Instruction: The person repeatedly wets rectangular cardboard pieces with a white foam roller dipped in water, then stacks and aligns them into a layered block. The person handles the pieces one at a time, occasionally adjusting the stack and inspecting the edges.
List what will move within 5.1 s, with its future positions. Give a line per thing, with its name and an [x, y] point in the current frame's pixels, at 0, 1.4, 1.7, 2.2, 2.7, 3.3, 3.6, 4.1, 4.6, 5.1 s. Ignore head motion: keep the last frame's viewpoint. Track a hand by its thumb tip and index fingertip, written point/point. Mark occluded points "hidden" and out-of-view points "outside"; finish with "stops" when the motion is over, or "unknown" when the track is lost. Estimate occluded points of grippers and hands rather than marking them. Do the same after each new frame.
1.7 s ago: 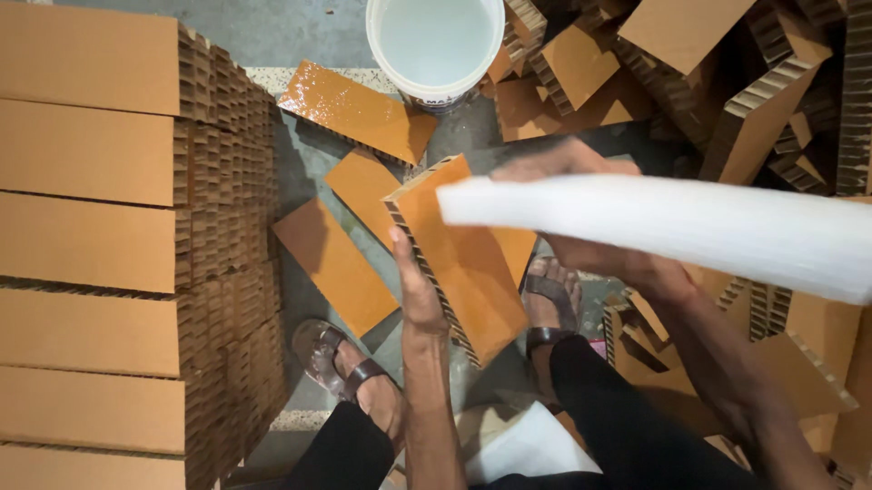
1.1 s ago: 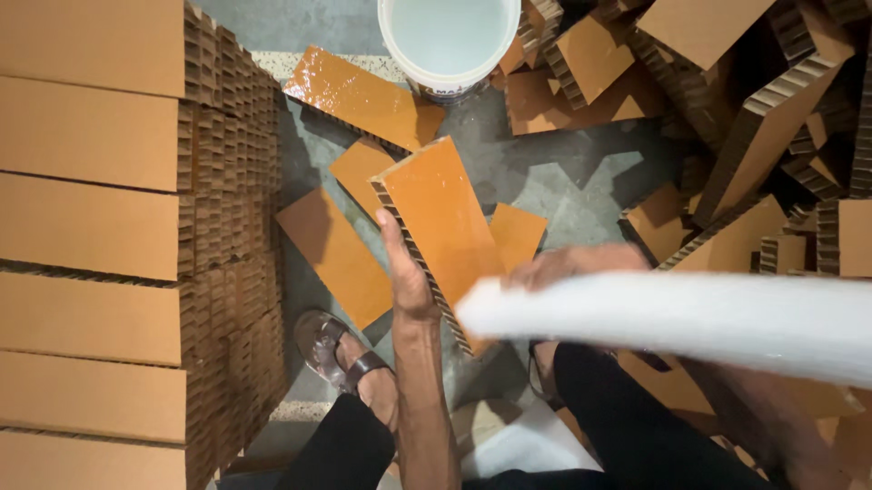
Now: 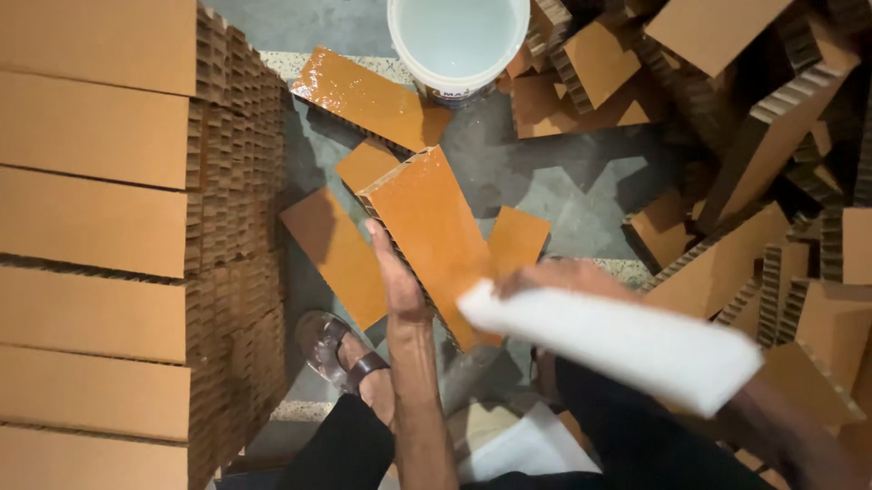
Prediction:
white foam strip: [613, 338] [616, 314] [645, 296] outside outside [626, 235] [661, 296] [640, 342] [660, 357] [656, 326]
rectangular honeycomb cardboard piece: [436, 245] [413, 242] [406, 234] [407, 223] [403, 214] [372, 217] [367, 221] [383, 217] [359, 218] [367, 222]
left hand: [370, 224]/[421, 194] [339, 234]/[374, 197] [339, 234]/[344, 205] [342, 235]/[399, 182] [352, 240]/[412, 190] [344, 270]/[354, 212] [328, 274]/[346, 223] [343, 262]/[367, 212] [320, 270]/[338, 225] [330, 268]/[333, 221]
right hand: [522, 341]/[503, 307] [523, 294]/[508, 253] [562, 317]/[547, 276] [485, 25]/[492, 10] outside [510, 260]/[507, 228] [554, 302]/[507, 312] [502, 311]/[493, 270] [536, 345]/[515, 299] [524, 270]/[523, 233]

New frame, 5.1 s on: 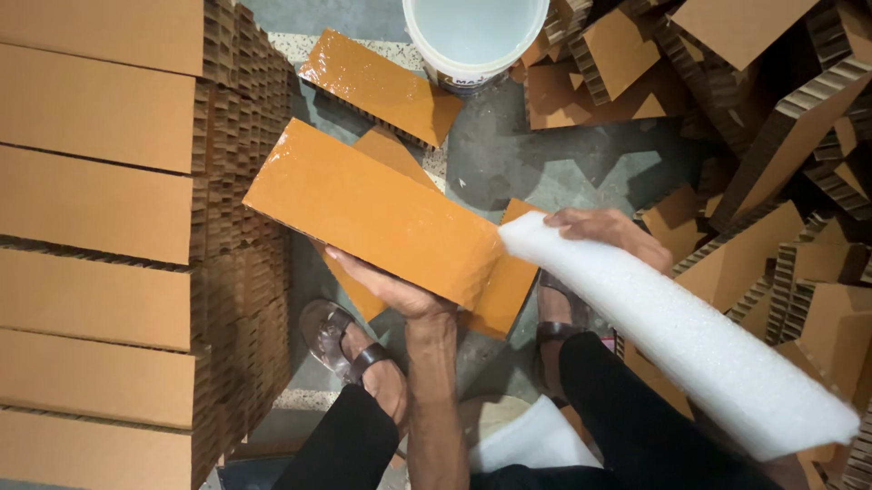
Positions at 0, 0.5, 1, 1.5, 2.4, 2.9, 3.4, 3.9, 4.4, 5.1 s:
white foam strip: [674, 327] [685, 321] [668, 278] [685, 339] [674, 277] [661, 245] [816, 215] [814, 220] [649, 257] [475, 126]
rectangular honeycomb cardboard piece: [376, 214] [390, 210] [401, 222] [374, 226] [382, 233] [443, 214] [500, 195] [597, 165] stops
left hand: [338, 260]/[340, 211] [352, 263]/[369, 210] [356, 259]/[388, 203] [384, 278]/[331, 262] [407, 269]/[348, 273] [399, 268]/[408, 215] [446, 223]/[477, 188] [542, 215]/[550, 204] [546, 225]/[590, 235] [472, 160]/[470, 135]
right hand: [538, 267]/[537, 228] [541, 255]/[546, 231] [546, 267]/[549, 240] [538, 323]/[534, 302] [551, 244]/[550, 227] [527, 234]/[528, 206] [734, 209]/[757, 195] [738, 215]/[764, 200] [622, 183]/[639, 161] [606, 206]/[605, 181]

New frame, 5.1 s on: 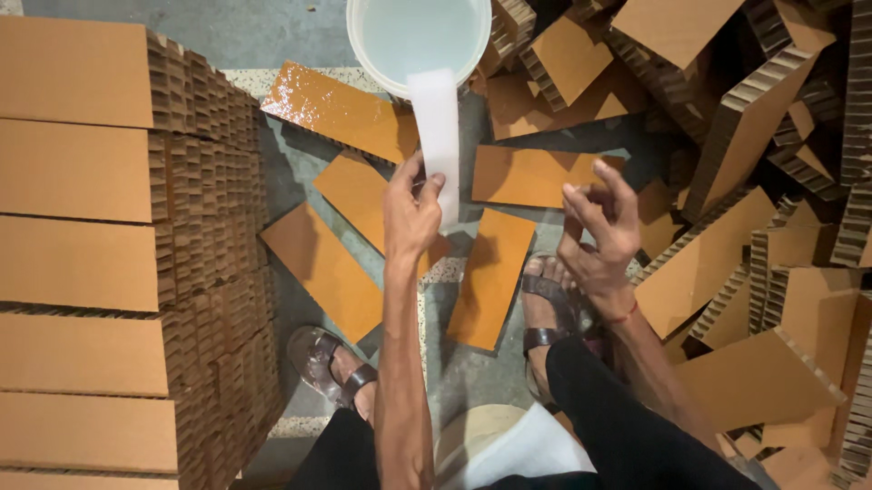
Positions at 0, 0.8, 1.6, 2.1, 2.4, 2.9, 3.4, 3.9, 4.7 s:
rectangular honeycomb cardboard piece: [545, 178] [545, 178] [545, 178] [545, 178] [545, 178] hidden hidden hidden [484, 220]
rectangular honeycomb cardboard piece: [677, 23] [677, 23] [663, 33] [463, 224] [512, 221] [549, 174] [550, 175] [548, 176] [515, 218]
left hand: [438, 176]/[435, 151] [436, 169]/[424, 145] [476, 227]/[464, 215] [508, 265]/[466, 204] [542, 280]/[522, 232] [403, 224]/[403, 208] [418, 222]/[419, 206] [433, 223]/[433, 208] [494, 236]/[470, 190]
right hand: [573, 211]/[567, 188] [570, 210]/[575, 191] [669, 23]/[709, 20] [530, 303]/[530, 249] [536, 287]/[528, 225] [547, 209]/[540, 156] [547, 207]/[537, 157] [549, 204]/[533, 160] [520, 240]/[520, 178]

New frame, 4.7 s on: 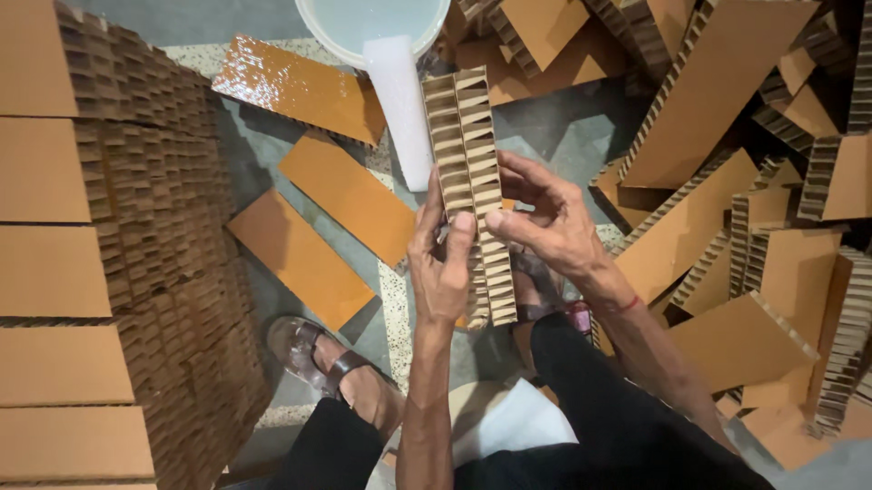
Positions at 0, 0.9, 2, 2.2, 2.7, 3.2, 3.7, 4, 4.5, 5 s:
rectangular honeycomb cardboard piece: [454, 201] [449, 200] [445, 230] [446, 230] [446, 230] [447, 229] [434, 189] [444, 194] [414, 185] hidden
rectangular honeycomb cardboard piece: [486, 197] [482, 196] [476, 227] [476, 227] [478, 227] [479, 226] [468, 198] [479, 204] [469, 216] [378, 214]
left hand: [466, 218]/[440, 169] [461, 216]/[435, 169] [445, 220]/[419, 169] [446, 219]/[420, 169] [446, 219]/[420, 168] [445, 220]/[421, 169] [490, 238]/[417, 183] [490, 233]/[422, 197] [470, 234]/[420, 204] [297, 210]/[308, 187]
right hand: [494, 220]/[492, 153] [489, 221]/[488, 157] [486, 262]/[488, 192] [487, 262]/[487, 191] [486, 260]/[487, 191] [487, 260]/[488, 192] [482, 256]/[497, 193] [491, 268]/[522, 186] [525, 257]/[539, 184] [572, 249]/[518, 199]

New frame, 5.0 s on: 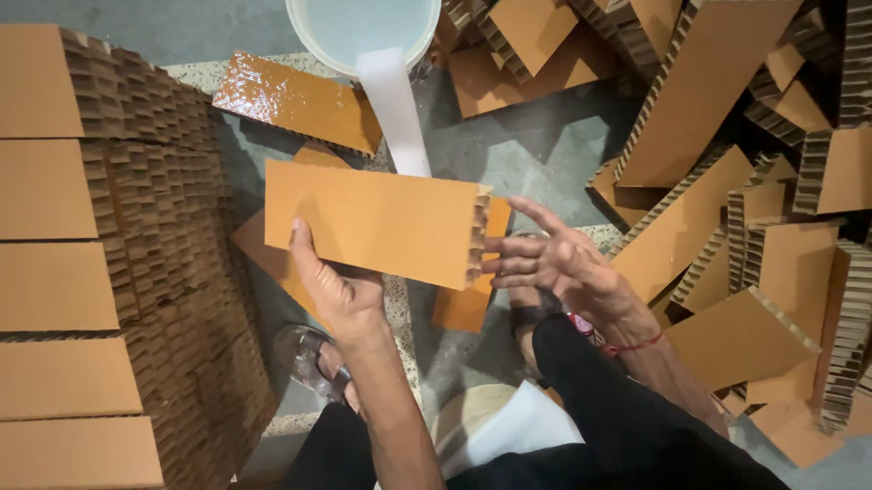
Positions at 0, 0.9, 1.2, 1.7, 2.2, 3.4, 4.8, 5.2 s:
rectangular honeycomb cardboard piece: hidden hidden hidden hidden hidden [432, 209] [418, 203] [415, 203]
rectangular honeycomb cardboard piece: [375, 222] [384, 218] [388, 218] [392, 218] [394, 218] [490, 213] [484, 209] [484, 209]
left hand: [295, 221]/[306, 198] [310, 226]/[321, 205] [316, 225]/[332, 208] [320, 220]/[335, 203] [325, 222]/[332, 206] [485, 252]/[426, 222] [468, 246]/[426, 228] [467, 247]/[427, 228]
right hand: [564, 251]/[512, 202] [483, 244]/[465, 217] [484, 248]/[471, 224] [488, 244]/[469, 227] [490, 246]/[472, 229] [537, 239]/[499, 226] [539, 240]/[509, 233] [539, 241]/[514, 239]

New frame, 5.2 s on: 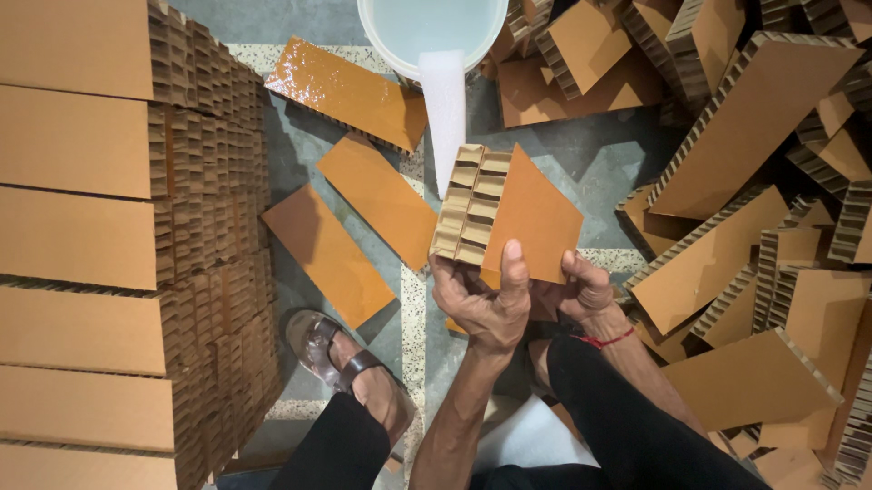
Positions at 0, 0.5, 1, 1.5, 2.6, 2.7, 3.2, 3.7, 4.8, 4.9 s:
rectangular honeycomb cardboard piece: [456, 204] [455, 204] [452, 197] [463, 216] [460, 208] [460, 209] [442, 224] [423, 275] hidden hidden
rectangular honeycomb cardboard piece: [525, 218] [523, 218] [521, 214] [492, 179] [482, 190] [482, 190] [483, 188] [469, 229] outside outside
left hand: [512, 252]/[472, 229] [512, 251]/[472, 228] [508, 244]/[469, 225] [478, 231]/[452, 180] [462, 211]/[427, 170] [462, 211]/[429, 171] [449, 224]/[446, 182] [406, 277]/[424, 223] unknown
right hand: [570, 257]/[545, 252] [571, 256]/[542, 249] [568, 254]/[539, 244] [580, 235]/[531, 238] [550, 269]/[545, 212] [549, 269]/[544, 214] [623, 255]/[572, 196] [569, 305]/[531, 220] [534, 286]/[496, 199] [547, 280]/[510, 197]

